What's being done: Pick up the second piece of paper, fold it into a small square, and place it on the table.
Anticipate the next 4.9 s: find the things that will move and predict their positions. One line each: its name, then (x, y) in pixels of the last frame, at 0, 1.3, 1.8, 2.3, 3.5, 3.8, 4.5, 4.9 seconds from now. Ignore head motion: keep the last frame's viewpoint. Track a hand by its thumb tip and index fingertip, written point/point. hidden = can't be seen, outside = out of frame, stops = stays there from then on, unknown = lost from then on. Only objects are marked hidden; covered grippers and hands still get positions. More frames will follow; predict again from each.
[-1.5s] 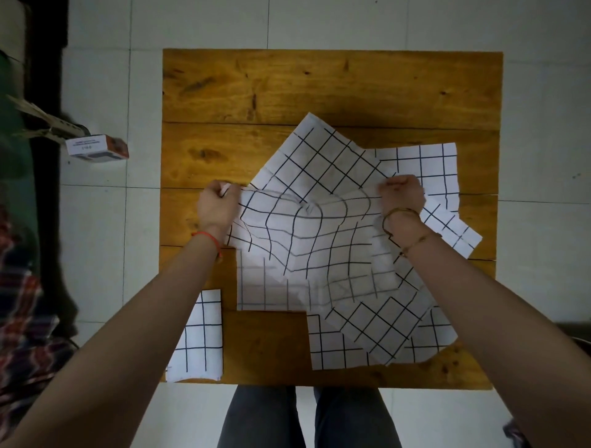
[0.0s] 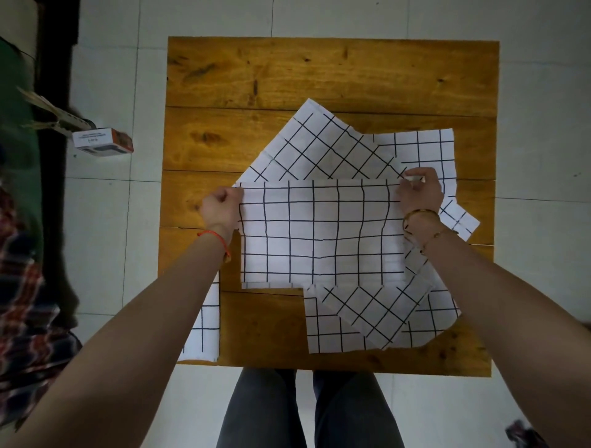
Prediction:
white grid-patterned paper sheet: (322, 235) (322, 235) (324, 235) (325, 236) (308, 247) (328, 246) (334, 244) (333, 241)
left hand: (237, 190)/(242, 197) (266, 219)/(255, 185) (262, 220)/(252, 188) (256, 244)/(240, 246) (279, 244)/(261, 252) (338, 253)/(333, 251) (304, 246)/(298, 201) (311, 240)/(297, 194)
right hand: (406, 180)/(407, 174) (334, 210)/(334, 185) (393, 205)/(403, 183) (331, 254)/(332, 219) (294, 261)/(297, 219) (352, 235)/(351, 225) (341, 229)/(345, 207) (319, 222)/(317, 195)

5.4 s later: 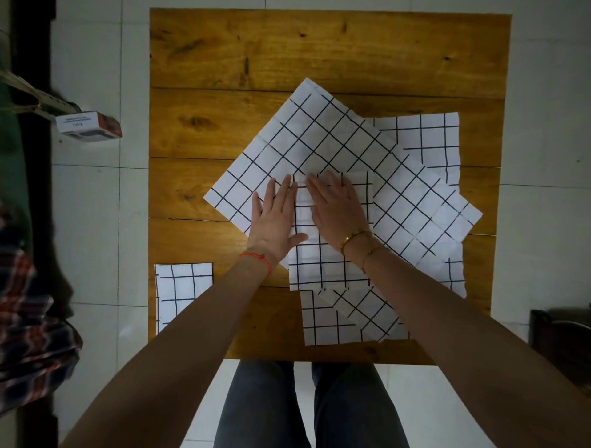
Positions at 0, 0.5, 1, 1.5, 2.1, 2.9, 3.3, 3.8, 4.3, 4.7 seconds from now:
white grid-patterned paper sheet: (331, 231) (329, 233) (329, 235) (329, 238) (329, 234) (330, 243) (330, 253) (333, 254) (329, 255) (327, 252)
left hand: (307, 231)/(291, 180) (308, 230)/(293, 183) (293, 287)/(290, 255) (289, 275)/(287, 255) (287, 232)/(282, 224) (281, 228)/(286, 221) (273, 244)/(288, 235) (292, 271)/(283, 237) (290, 271)/(284, 236) (290, 311)/(290, 279)
right hand: (316, 209)/(313, 182) (333, 205)/(334, 182) (315, 218)/(312, 192) (366, 203)/(368, 191) (360, 217)/(366, 219) (384, 220)/(375, 216) (379, 227)/(366, 230) (310, 258)/(301, 228) (364, 248)/(367, 225) (316, 299)/(303, 275)

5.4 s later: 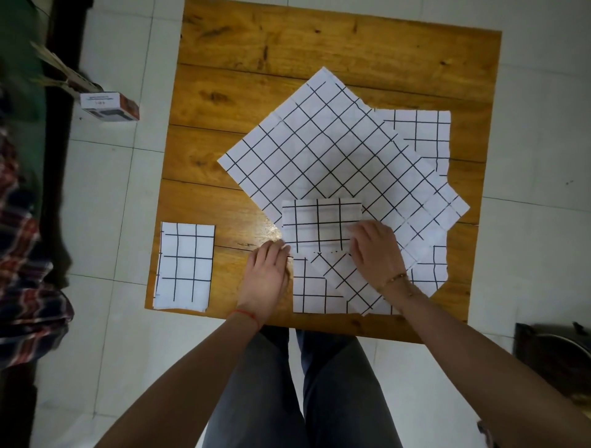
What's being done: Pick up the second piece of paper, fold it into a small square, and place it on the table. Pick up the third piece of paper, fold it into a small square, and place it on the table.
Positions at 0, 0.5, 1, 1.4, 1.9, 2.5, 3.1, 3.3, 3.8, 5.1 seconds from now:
white grid-patterned paper sheet: (322, 225) (322, 227) (302, 223) (256, 253) (245, 267) (241, 268) stops
white grid-patterned paper sheet: (344, 188) (344, 188) (344, 188) (344, 188) (344, 188) (344, 188) (367, 149) (371, 136) (371, 135) (365, 136)
white grid-patterned paper sheet with rounded corner: (380, 212) (380, 212) (380, 212) (380, 212) (380, 212) (380, 212) (397, 185) (402, 172) (403, 167) (397, 190)
left hand: (283, 270)/(285, 247) (285, 242)/(278, 248) (269, 230)/(276, 251) (224, 260)/(221, 251) (212, 272)/(207, 260) (240, 241)/(244, 220) (281, 209)/(280, 178) (291, 215)/(294, 185) (260, 196)/(270, 169) (253, 172)/(270, 141)
right hand: (354, 238)/(351, 233) (322, 199)/(324, 195) (306, 211)/(305, 210) (273, 249)/(276, 255) (260, 258)/(264, 270) (311, 236)/(322, 215) (365, 199)/(368, 179) (372, 183)/(375, 164) (302, 194)/(307, 179) (320, 183)/(320, 180)

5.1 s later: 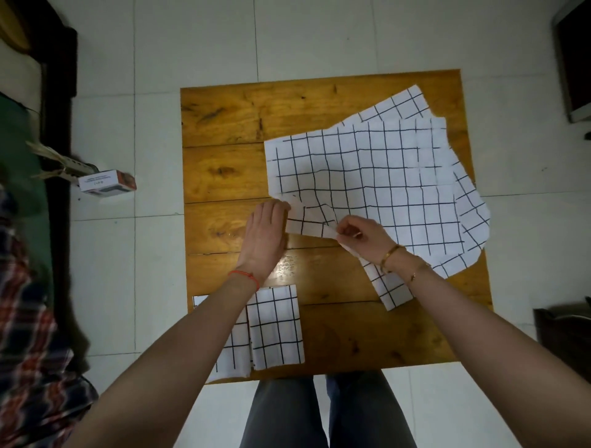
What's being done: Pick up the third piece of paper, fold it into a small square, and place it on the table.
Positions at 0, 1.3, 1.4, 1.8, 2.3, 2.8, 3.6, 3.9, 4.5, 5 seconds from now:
white grid-patterned paper sheet: (366, 186) (458, 203) (477, 205) (469, 223) (492, 222) (410, 191) (357, 196) (352, 199) (340, 210) (338, 209)
left hand: (275, 238)/(286, 209) (326, 128)/(280, 104) (305, 98)/(252, 72) unknown
right hand: (338, 237)/(338, 234) outside outside outside unknown

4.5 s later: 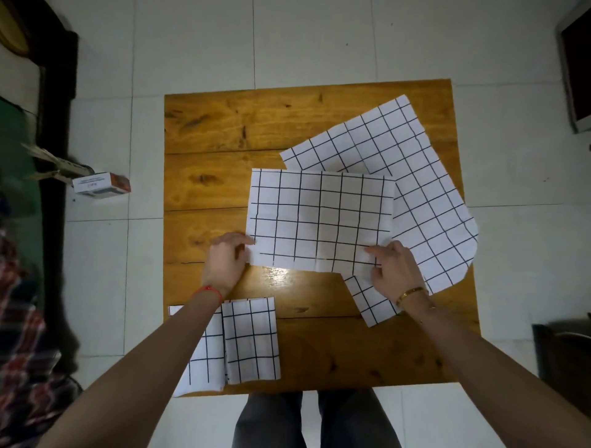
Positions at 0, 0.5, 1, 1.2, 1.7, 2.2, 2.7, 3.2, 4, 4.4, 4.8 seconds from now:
white grid-patterned paper sheet: (319, 222) (320, 220) (320, 218) (320, 218) (320, 217) (319, 220) (301, 227) (314, 226) stops
left hand: (237, 250)/(253, 242) (276, 205)/(270, 174) (276, 202)/(266, 169) (276, 203)/(265, 169) (259, 208)/(241, 197) (258, 225)/(251, 226) (278, 239)/(264, 204) (311, 232)/(301, 209) (285, 216)/(277, 184) (285, 216)/(278, 184) (279, 251)/(278, 227)
right hand: (378, 266)/(369, 247) (296, 199)/(298, 174) (297, 194)/(298, 171) (350, 195)/(359, 174) (349, 211)/(358, 184) (322, 236)/(324, 203) (288, 249)/(286, 214) (358, 223)/(359, 201) (306, 207)/(303, 182) (324, 198)/(325, 178) (303, 213)/(297, 191)

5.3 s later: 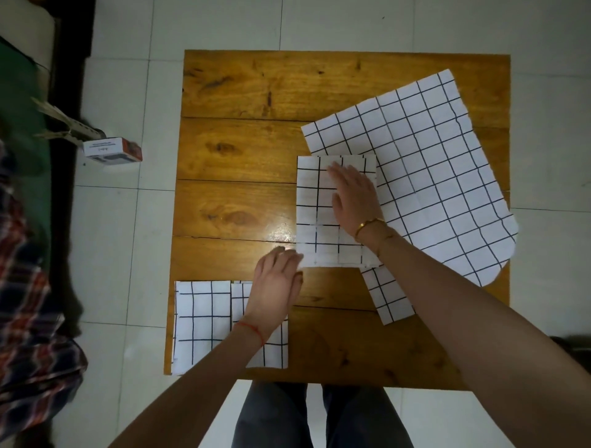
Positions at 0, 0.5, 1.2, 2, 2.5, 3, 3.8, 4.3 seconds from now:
white grid-patterned paper sheet: (336, 212) (335, 211) (336, 213) (337, 233) (335, 240) stops
left hand: (298, 272)/(300, 257) (300, 216)/(293, 213) (303, 211)/(297, 209) (300, 211)/(290, 216) (300, 232)/(291, 207) (302, 251)/(295, 214) (304, 290)/(299, 258) (302, 291)/(299, 258)
right hand: (336, 192)/(332, 166) (373, 209)/(378, 210) (374, 209)/(380, 205) (386, 210)/(385, 216) (377, 209)/(375, 208) (326, 244)/(316, 212) (320, 286)/(311, 258) (368, 288)/(364, 264)

